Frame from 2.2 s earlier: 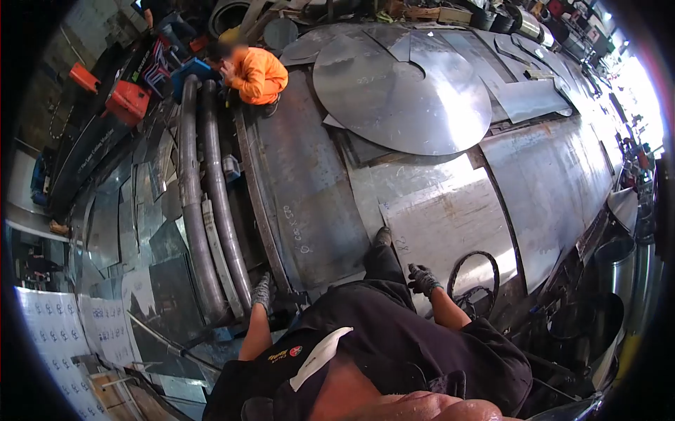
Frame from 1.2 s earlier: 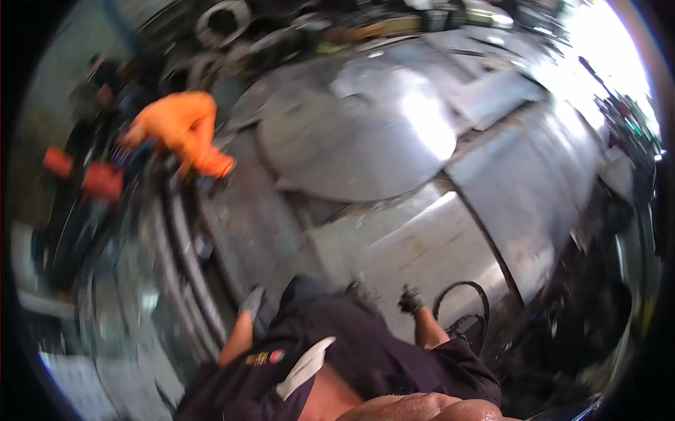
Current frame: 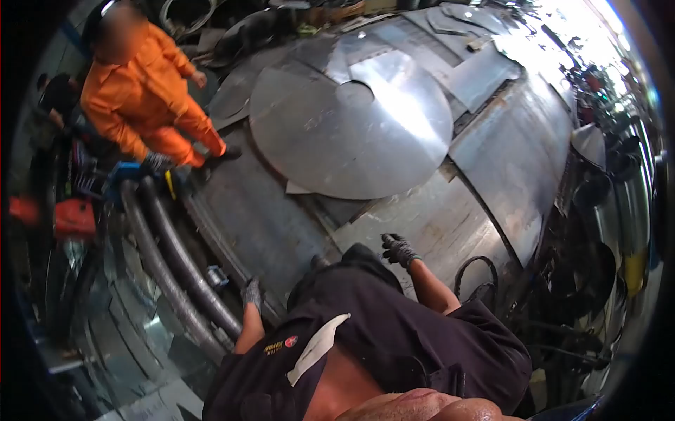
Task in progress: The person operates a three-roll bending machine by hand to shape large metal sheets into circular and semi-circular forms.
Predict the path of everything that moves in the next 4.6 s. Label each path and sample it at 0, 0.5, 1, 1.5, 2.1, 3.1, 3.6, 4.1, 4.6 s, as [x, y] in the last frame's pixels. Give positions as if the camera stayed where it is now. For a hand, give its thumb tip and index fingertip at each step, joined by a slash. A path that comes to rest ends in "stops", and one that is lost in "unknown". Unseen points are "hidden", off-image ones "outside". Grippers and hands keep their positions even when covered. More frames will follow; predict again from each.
large round steel sheet with center hole and wedge cutout: [350, 124] [350, 124] [350, 124] [350, 124] [350, 124] [350, 124] [350, 124] [350, 124] [309, 147]
left hand: [256, 276]/[258, 278] [271, 272]/[269, 270] [249, 209]/[250, 213] [217, 173]/[219, 179] [222, 136]/[219, 144] [243, 138]/[245, 141] [226, 118]/[231, 120] [263, 130]/[264, 134] [271, 148]/[274, 154]
right hand: [384, 234]/[384, 237] [377, 214]/[379, 220] [363, 167]/[365, 174] [323, 179]/[329, 190] [296, 182]/[292, 192] [286, 151]/[289, 157] [255, 134]/[256, 139] [318, 163]/[313, 169] [326, 172]/[321, 178]

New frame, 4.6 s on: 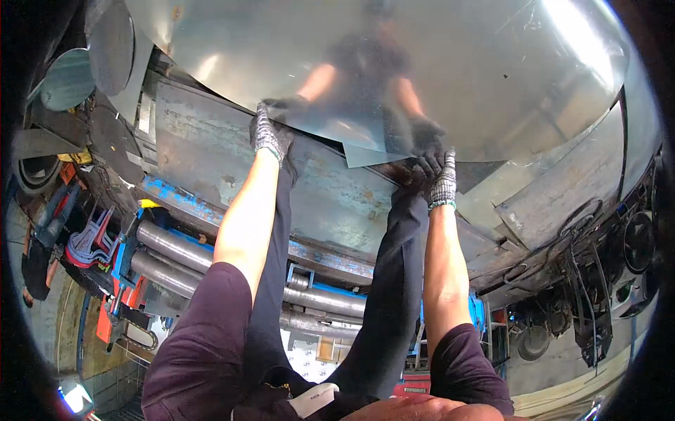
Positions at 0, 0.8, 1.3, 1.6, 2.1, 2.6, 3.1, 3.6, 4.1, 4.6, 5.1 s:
large round steel sheet with center hole and wedge cutout: [374, 53] [365, 50] [363, 43] [354, 56] [363, 62] [333, 54] outside outside outside outside outside
left hand: [261, 105]/[279, 109] [216, 79]/[228, 76] [195, 75]/[205, 76] [196, 81]/[205, 77] [203, 90]/[211, 85] [197, 96]/[200, 105] [243, 127]/[265, 110] [219, 177]/[264, 148] [266, 276]/[310, 244] [244, 400]/[273, 367] [270, 401]/[309, 369]
right hand: [452, 151]/[435, 150] [452, 142]/[436, 135] [367, 137]/[346, 147] [324, 119]/[310, 125] [319, 123]/[309, 120] [331, 131]/[317, 125] [398, 170]/[380, 158] [496, 195]/[480, 176] [526, 241]/[511, 237] [535, 298]/[515, 279] [543, 273]/[522, 266]

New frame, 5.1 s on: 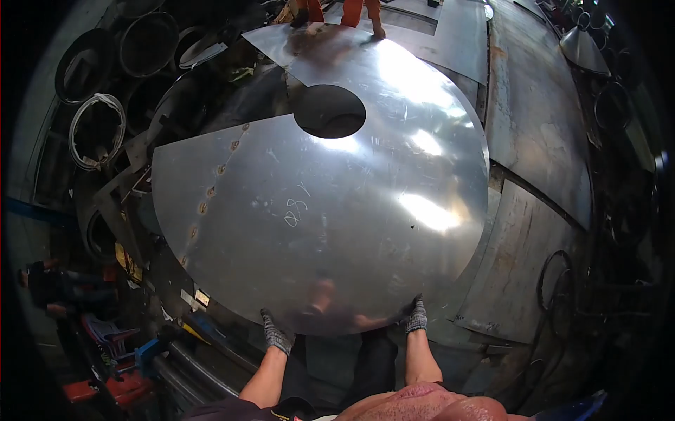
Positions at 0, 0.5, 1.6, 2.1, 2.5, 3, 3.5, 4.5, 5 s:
large round steel sheet with center hole and wedge cutout: [325, 184] [354, 157] [397, 395] [475, 398] [503, 411] outside outside outside outside
left hand: [263, 310]/[283, 302] [282, 321]/[306, 309] outside outside outside outside outside outside/[519, 413] outside/[512, 416]
right hand: [421, 293]/[407, 298] [456, 285]/[441, 287] [524, 400]/[500, 408] [571, 347]/[555, 351] [588, 337]/[576, 345] [599, 342]/[589, 353] [597, 326]/[587, 339] [562, 325]/[561, 333] [548, 347]/[552, 351]

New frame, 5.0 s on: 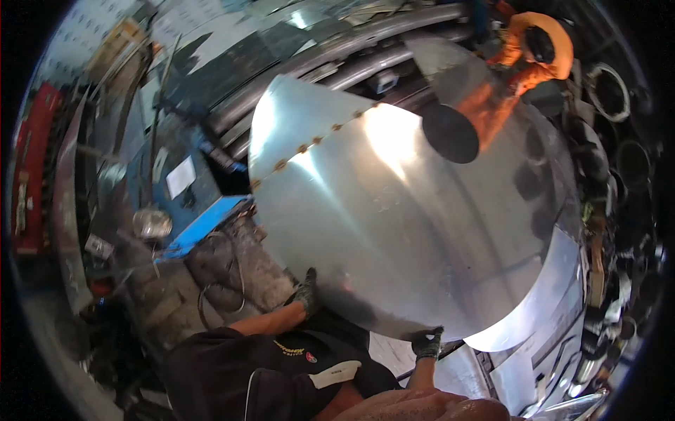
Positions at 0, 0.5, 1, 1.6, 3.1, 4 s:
large round steel sheet with center hole and wedge cutout: [417, 195] [405, 180] [423, 177] [446, 165] [411, 138] [393, 127]
left hand: [308, 272]/[328, 273] [292, 254]/[312, 262] [325, 255]/[346, 260] [399, 258]/[409, 257] [366, 217]/[376, 217] [356, 185]/[366, 185]
right hand: [443, 325]/[430, 331] [420, 324]/[399, 317] [436, 311]/[427, 308] [498, 259]/[482, 260] [465, 225]/[454, 227] [445, 189]/[436, 190]

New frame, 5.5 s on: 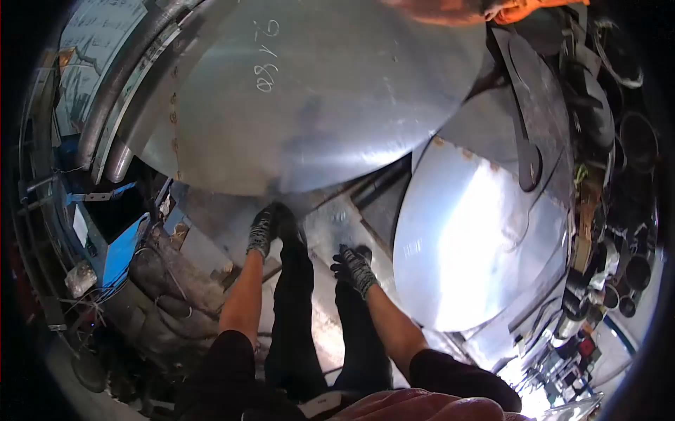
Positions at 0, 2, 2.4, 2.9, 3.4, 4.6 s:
large round steel sheet with center hole and wedge cutout: [306, 68] [309, 56] [310, 50] [292, 27] [293, 32] [298, 13]
left hand: [274, 212]/[277, 210] [301, 152]/[312, 145] [300, 146]/[312, 136] [299, 160]/[312, 144] [325, 164]/[317, 164] [332, 134]/[322, 133]
right hand: [341, 252]/[338, 250] [409, 110]/[413, 101] [421, 90]/[404, 98] [443, 83]/[414, 91] [438, 73]/[417, 87] [432, 75]/[427, 81]

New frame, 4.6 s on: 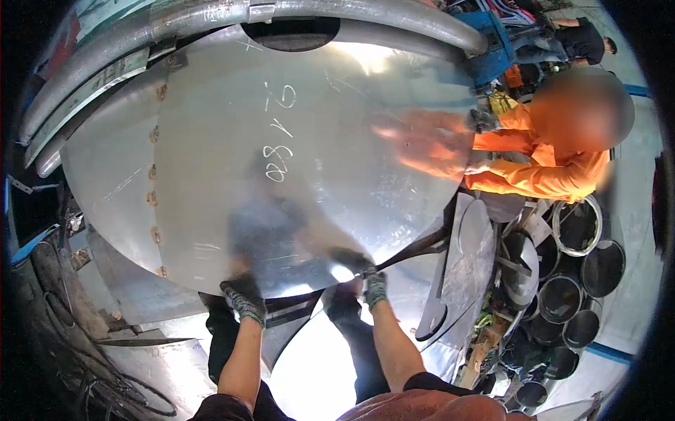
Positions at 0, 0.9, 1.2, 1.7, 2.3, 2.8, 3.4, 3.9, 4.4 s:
large round steel sheet with center hole and wedge cutout: [276, 137] [246, 144] [258, 148] [270, 144] [259, 146] [259, 139] [248, 163] [228, 160] [225, 162]
left hand: [249, 285]/[240, 278] [223, 286]/[234, 276] [252, 287]/[240, 275] [249, 284]/[238, 278] [269, 290]/[261, 274] [274, 282]/[263, 272] [265, 281]/[258, 267] [244, 267]/[262, 258] [233, 269]/[252, 264]
right hand: [373, 260]/[365, 262] [356, 182]/[355, 179] [402, 258]/[393, 269] [375, 255]/[352, 253] [413, 219]/[395, 224] [395, 214]/[401, 213] [185, 120]/[182, 119] [401, 243]/[389, 255] [416, 368]/[405, 381]

